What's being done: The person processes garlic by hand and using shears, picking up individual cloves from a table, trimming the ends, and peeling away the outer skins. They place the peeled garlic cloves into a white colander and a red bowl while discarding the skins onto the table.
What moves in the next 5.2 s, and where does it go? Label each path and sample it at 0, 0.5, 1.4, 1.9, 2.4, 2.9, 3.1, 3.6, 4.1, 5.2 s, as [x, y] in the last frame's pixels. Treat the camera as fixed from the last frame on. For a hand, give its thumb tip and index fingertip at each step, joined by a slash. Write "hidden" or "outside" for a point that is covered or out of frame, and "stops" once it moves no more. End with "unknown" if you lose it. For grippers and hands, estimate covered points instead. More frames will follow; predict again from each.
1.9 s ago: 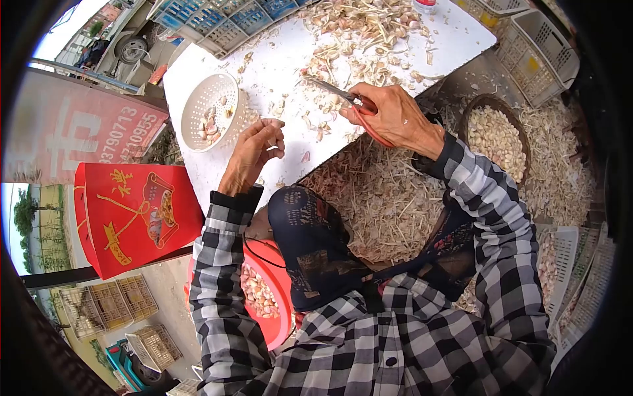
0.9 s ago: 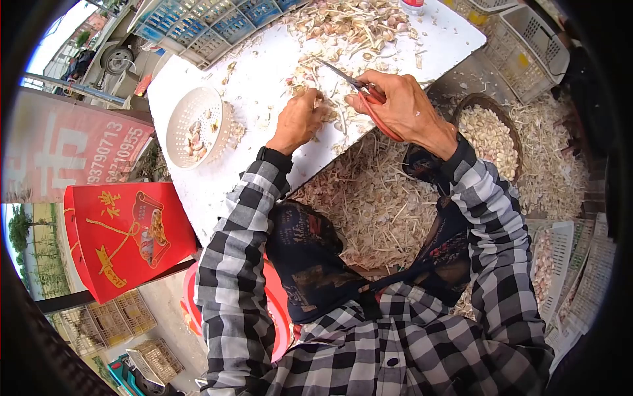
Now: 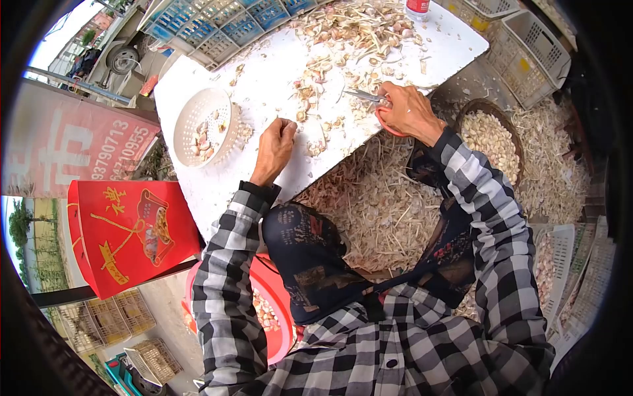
red-handled shears: [377, 100] [359, 73] [313, 89] [313, 89] [313, 89] [313, 89] [313, 89] [384, 80] [317, 101] [292, 68]
handful of garlic cloves: hidden [281, 109] [285, 118] [275, 110] [278, 106] [294, 111] [292, 110] [291, 112] [293, 101] [280, 110]
left hand: [292, 125]/[291, 126] [277, 95]/[291, 89] [269, 102]/[283, 99] [264, 102]/[273, 92] [260, 96]/[278, 85] [279, 96]/[295, 88] [279, 95]/[294, 87] [287, 97]/[298, 93] [289, 89]/[295, 91] [272, 94]/[279, 87]
right hand: [382, 110]/[387, 96] [385, 75]/[383, 66] [288, 94]/[290, 87] [334, 89]/[330, 79] [308, 105]/[310, 97] [291, 90]/[295, 82] [288, 98]/[289, 89] [403, 95]/[404, 73] [331, 121]/[346, 105] [316, 75]/[317, 67]

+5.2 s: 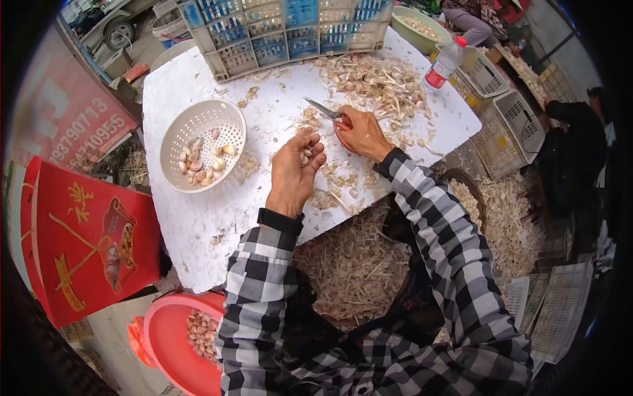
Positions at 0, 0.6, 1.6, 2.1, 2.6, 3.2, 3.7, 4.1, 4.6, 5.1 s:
red-handled shears: [334, 116] [306, 111] [348, 116] [343, 122] [291, 121] [338, 118] [319, 122] [298, 143] [296, 129] [352, 120]
handful of garlic cloves: [307, 153] [292, 150] [320, 156] [321, 150] [276, 144] [320, 147] [268, 138] [261, 149] [261, 150] [328, 156]
left hand: [305, 136]/[310, 130] [286, 139]/[287, 129] [316, 136]/[327, 133] [323, 125]/[331, 127] [271, 129]/[272, 122] [315, 127]/[326, 126] [259, 120]/[263, 117] [244, 133]/[252, 136] [248, 133]/[254, 125] [332, 130]/[333, 128]
right hand: [340, 126]/[342, 119] [316, 117]/[315, 107] [337, 124]/[340, 107] [331, 129]/[334, 114] [302, 131]/[304, 120] [329, 126]/[331, 107] [320, 129]/[324, 119] [305, 148]/[308, 137] [300, 137]/[303, 126] [339, 133]/[342, 118]

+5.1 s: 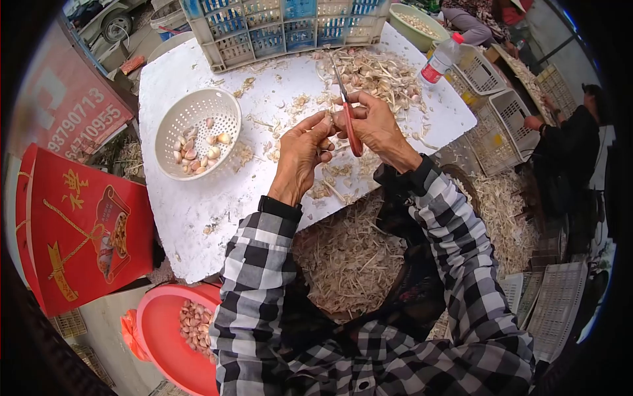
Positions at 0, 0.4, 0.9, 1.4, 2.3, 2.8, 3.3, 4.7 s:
red-handled shears: [347, 107] [368, 128] [373, 147] [387, 136] [430, 135] [435, 134] [439, 120] [444, 125]
handful of garlic cloves: [322, 145] [325, 141] [329, 146] [327, 140] [213, 146] hidden hidden hidden
clump of garlic skins and stems: hidden hidden [345, 179] [345, 179] [345, 179] [365, 172] [390, 168] [359, 177]
left hand: [327, 118]/[328, 117] [326, 115]/[334, 117] [338, 125]/[342, 129] [334, 117]/[339, 120] [277, 152]/[263, 137] [344, 138]/[339, 127] [371, 157]/[369, 146] [326, 139]/[334, 135]
right hand: [334, 122]/[337, 108] [359, 129]/[363, 120] [365, 155]/[369, 142] [378, 130]/[379, 145] [430, 139]/[434, 132] [437, 143]/[439, 135] [445, 125]/[446, 122] [342, 109]/[340, 104]

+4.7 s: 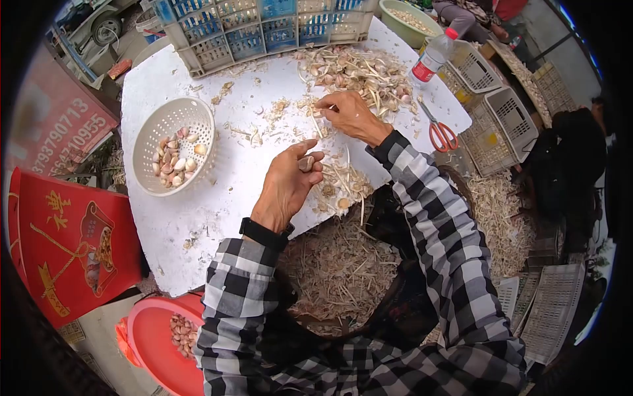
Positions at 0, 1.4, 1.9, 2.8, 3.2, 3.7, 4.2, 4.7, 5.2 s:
red-handled shears: [436, 127] [436, 127] [436, 127] [436, 127] [436, 127] [436, 127] [436, 127] [422, 143] [372, 164]
handful of garlic cloves: [306, 163] [310, 158] [320, 153] [293, 140] [304, 146] [314, 149] [349, 150] [350, 143] [329, 139]
left hand: [304, 149]/[314, 143] [306, 138]/[316, 136] [320, 136]/[324, 146] [280, 124]/[298, 125] [294, 128]/[313, 125] [309, 127]/[320, 134] [350, 138]/[354, 141] [350, 137]/[353, 137] [340, 138]/[336, 128]
right hand: [323, 113]/[322, 108] [334, 121]/[331, 114] [326, 145]/[327, 144] [334, 132]/[334, 127] [316, 147]/[314, 133] [336, 154]/[335, 136] [427, 121]/[427, 112] [420, 145]/[416, 140] [367, 181]/[379, 158]

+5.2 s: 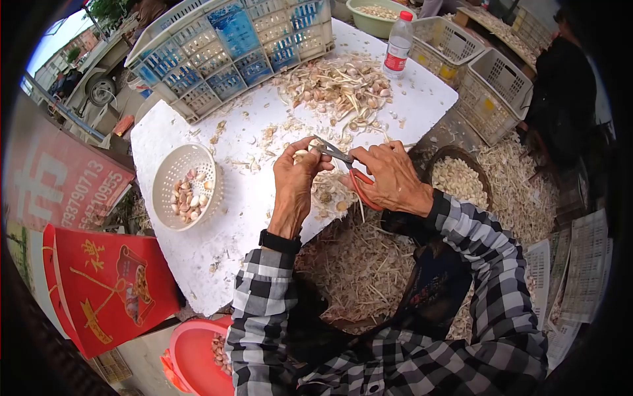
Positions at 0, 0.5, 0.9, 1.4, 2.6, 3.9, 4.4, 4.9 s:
red-handled shears: [350, 165] [357, 175] [400, 127] [395, 144] [417, 117] stops
handful of garlic cloves: [308, 152] [311, 159] [301, 156] [272, 162] [290, 164] [306, 169] [320, 168] [323, 164]
left hand: [316, 150]/[313, 142] [320, 151]/[318, 145] [302, 145]/[304, 140] [271, 148]/[274, 141] [286, 142]/[291, 145] [300, 150]/[308, 145] [314, 149]/[319, 156] [318, 148]/[321, 154]
right hand: [349, 182]/[357, 158] [351, 185]/[366, 179] [390, 124]/[398, 132] [400, 151]/[399, 139] [346, 113]/[342, 110] [331, 124]/[332, 121] [325, 146]/[323, 153] [327, 153]/[325, 154]

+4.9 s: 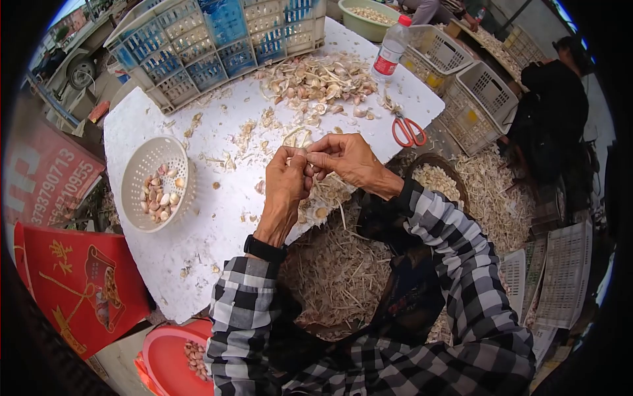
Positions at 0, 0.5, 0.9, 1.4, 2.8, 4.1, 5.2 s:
handful of garlic cloves: [307, 168] [277, 168] [278, 169] [266, 170] [307, 162] [296, 175] [307, 222]
left hand: [303, 150]/[305, 156] [268, 142]/[274, 148] [268, 145]/[278, 143] [255, 146]/[264, 142] [304, 145]/[311, 146] [297, 144]/[302, 150] [307, 183]/[318, 186]
right hand: [312, 156]/[309, 157] [313, 111]/[314, 107] [303, 110]/[303, 105] [281, 100]/[279, 102] [314, 148]/[307, 138] outside [469, 231]/[423, 221]

